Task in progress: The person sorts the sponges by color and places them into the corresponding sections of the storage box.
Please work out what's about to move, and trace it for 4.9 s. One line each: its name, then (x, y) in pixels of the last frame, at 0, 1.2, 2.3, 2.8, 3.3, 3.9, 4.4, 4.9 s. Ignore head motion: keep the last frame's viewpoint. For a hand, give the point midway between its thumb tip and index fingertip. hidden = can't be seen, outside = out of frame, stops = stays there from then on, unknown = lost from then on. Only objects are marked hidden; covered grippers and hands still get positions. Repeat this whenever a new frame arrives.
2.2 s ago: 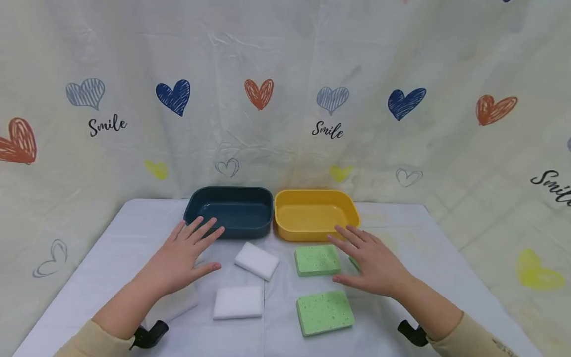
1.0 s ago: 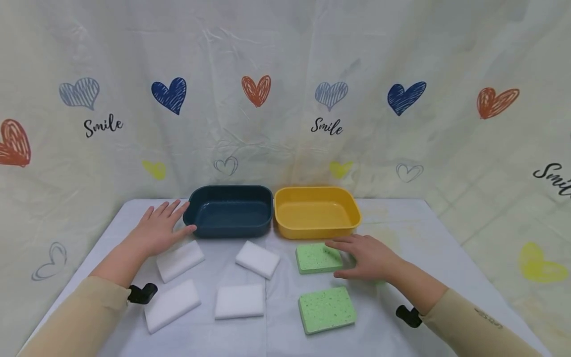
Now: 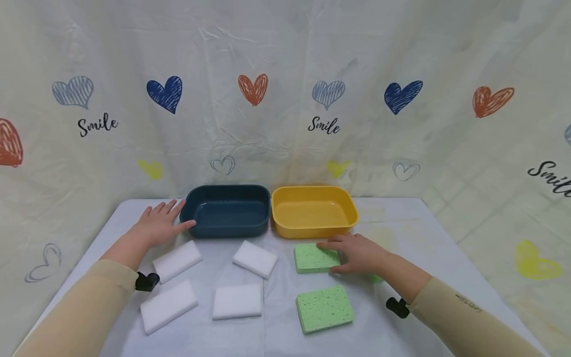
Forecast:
green sponge: (317, 257) (320, 253) (281, 221) (259, 209) (233, 206) (220, 213) stops
right hand: (332, 261) (336, 257) (298, 226) (274, 212) (248, 208) (234, 214) (233, 210) (239, 204)

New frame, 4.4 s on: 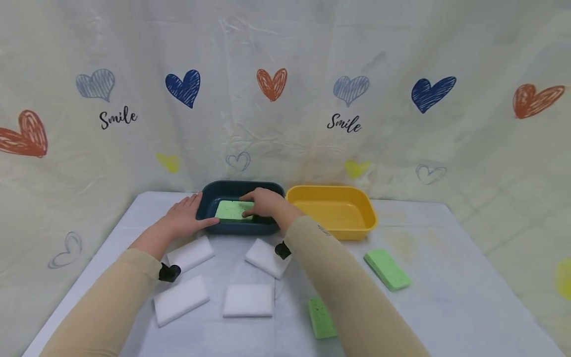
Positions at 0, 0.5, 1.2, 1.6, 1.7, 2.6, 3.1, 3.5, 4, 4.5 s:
green sponge: (387, 269) (387, 269) (387, 269) (387, 269) (387, 269) (388, 273) (390, 273) (397, 265) (399, 247) (354, 226)
right hand: (247, 208) (253, 202) (297, 222) (337, 242) (347, 246) (397, 273) (397, 275) (406, 270) (411, 254) (368, 234)

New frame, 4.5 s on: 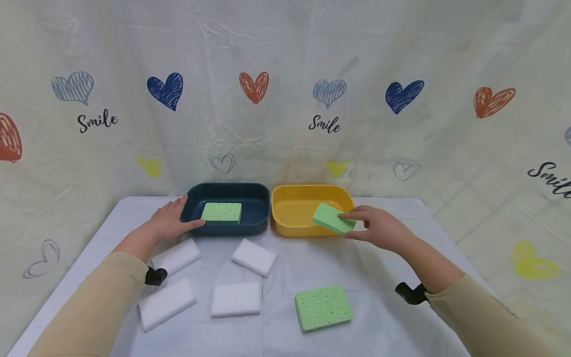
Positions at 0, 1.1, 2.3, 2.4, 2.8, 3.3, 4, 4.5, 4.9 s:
green sponge: (335, 219) (255, 208) (246, 212) stops
right hand: (350, 229) (269, 212) (261, 213) (260, 213) (261, 210) (277, 214) (314, 266) (331, 308) (331, 312)

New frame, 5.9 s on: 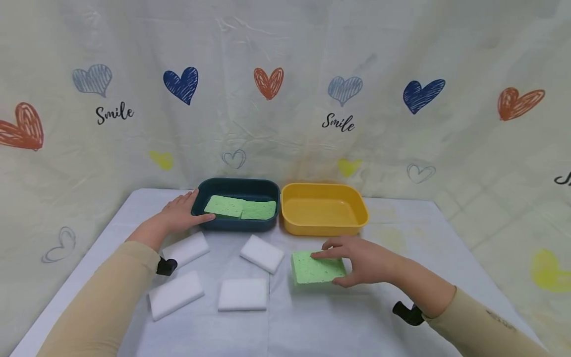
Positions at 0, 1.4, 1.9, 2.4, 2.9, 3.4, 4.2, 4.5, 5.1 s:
green sponge: (319, 267) (245, 199) stops
right hand: (331, 272) (255, 204) (256, 206) (254, 203) (266, 194) (299, 194) (366, 207) stops

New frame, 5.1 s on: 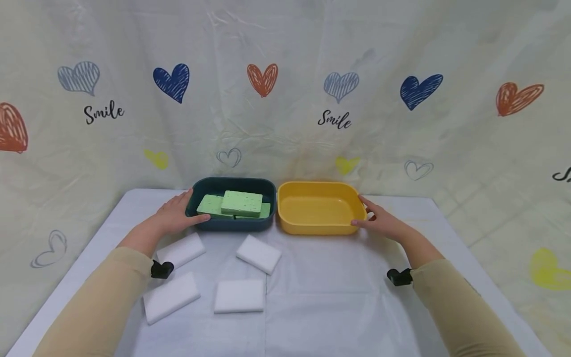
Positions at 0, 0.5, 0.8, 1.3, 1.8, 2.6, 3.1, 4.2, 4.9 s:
white sponge: (259, 254) (259, 254) (259, 254) (259, 254) (259, 254) (259, 254) (259, 255) (285, 215) (308, 205)

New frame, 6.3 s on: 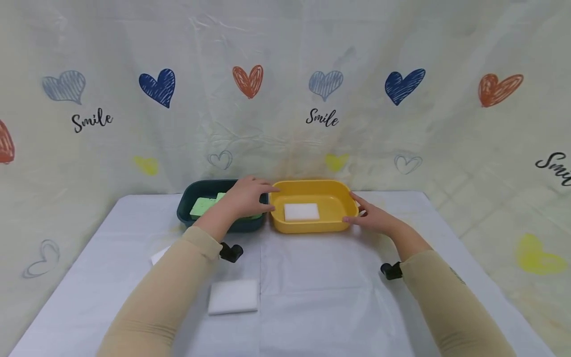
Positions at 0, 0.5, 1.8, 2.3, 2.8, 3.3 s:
white sponge: (160, 256) (160, 256) (178, 256) (178, 255) (174, 252) (169, 241)
left hand: (285, 201) (246, 211) (173, 266) (171, 267) (168, 263) (163, 253)

